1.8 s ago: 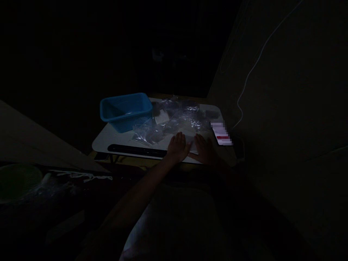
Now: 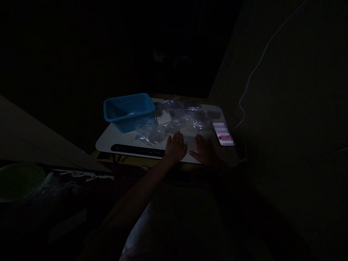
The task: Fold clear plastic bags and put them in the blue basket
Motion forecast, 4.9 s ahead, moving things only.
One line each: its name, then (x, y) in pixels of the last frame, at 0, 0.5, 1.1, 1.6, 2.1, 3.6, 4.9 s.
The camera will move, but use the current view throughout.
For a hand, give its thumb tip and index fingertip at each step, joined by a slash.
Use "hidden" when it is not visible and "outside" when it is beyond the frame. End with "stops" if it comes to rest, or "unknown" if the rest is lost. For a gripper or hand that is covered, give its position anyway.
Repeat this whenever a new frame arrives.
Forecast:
left hand: (186, 144)/(182, 134) (185, 143)/(179, 134) (194, 145)/(191, 136) (199, 145)/(195, 137) (182, 142)/(178, 133) stops

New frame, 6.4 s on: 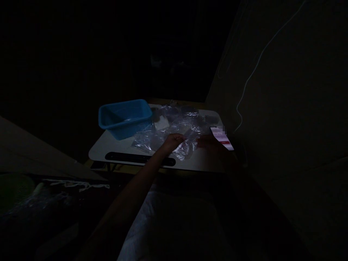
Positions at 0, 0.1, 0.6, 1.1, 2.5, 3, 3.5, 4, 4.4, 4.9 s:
left hand: (186, 138)/(185, 142) (185, 137)/(183, 141) (183, 139)/(183, 142) (183, 140)/(183, 143) (181, 142)/(184, 143) (180, 141)/(184, 141) (177, 139)/(183, 137) (179, 147)/(184, 140) (182, 148)/(182, 139) (183, 149)/(182, 139)
right hand: (196, 139)/(195, 141) (195, 142)/(195, 143) (194, 141)/(197, 146) (195, 141)/(199, 147) (196, 143)/(194, 142) (198, 140)/(196, 139) (200, 140)/(198, 141) (201, 140)/(198, 141) (201, 140)/(198, 141) (186, 150)/(185, 140)

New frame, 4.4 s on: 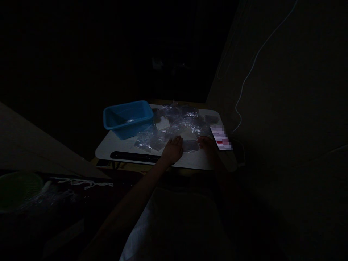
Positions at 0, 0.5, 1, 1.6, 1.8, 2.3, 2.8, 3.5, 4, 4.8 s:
right hand: (200, 140)/(198, 140) (186, 149)/(185, 139) (182, 151)/(182, 141) (183, 150)/(183, 141) (183, 150)/(183, 141) (184, 149)/(185, 140) (186, 147)/(189, 139) (184, 149)/(187, 141) (185, 149)/(190, 140) (188, 147)/(197, 141)

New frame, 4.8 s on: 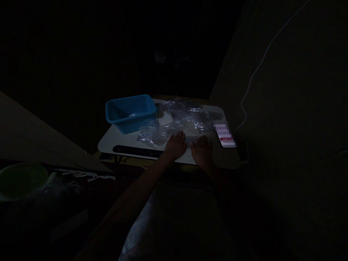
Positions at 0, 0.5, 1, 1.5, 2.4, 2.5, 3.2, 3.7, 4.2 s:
right hand: (191, 143)/(200, 137) (187, 146)/(189, 138) (191, 143)/(200, 137) (187, 146)/(191, 138) (188, 146)/(191, 138) (189, 145)/(194, 138) (194, 146)/(195, 138) unknown

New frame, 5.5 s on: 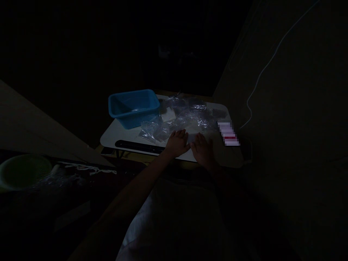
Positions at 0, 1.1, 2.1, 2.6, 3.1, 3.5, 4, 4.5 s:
clear plastic bag: (191, 138) (192, 138) (195, 139) (197, 140) (197, 141) (194, 144) stops
left hand: (191, 144)/(188, 134) (191, 145)/(188, 134) (191, 144)/(188, 134) (191, 146)/(190, 134) (192, 146)/(191, 131) (186, 137)/(188, 140) stops
right hand: (191, 143)/(194, 135) (194, 141)/(200, 135) (201, 140)/(199, 134) (198, 138)/(197, 133) unknown

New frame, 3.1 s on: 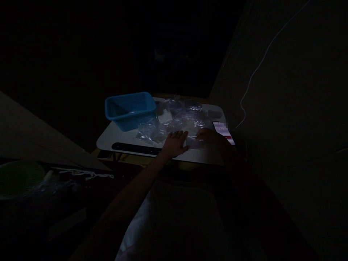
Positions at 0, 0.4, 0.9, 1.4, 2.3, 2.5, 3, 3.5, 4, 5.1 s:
left hand: (189, 146)/(187, 132) (183, 139)/(185, 141) (181, 140)/(184, 141) (180, 139)/(184, 139) (180, 138)/(182, 139) (179, 138)/(182, 139) (179, 138)/(182, 139) (181, 138)/(184, 139) (181, 139)/(182, 142) (182, 141)/(183, 144)

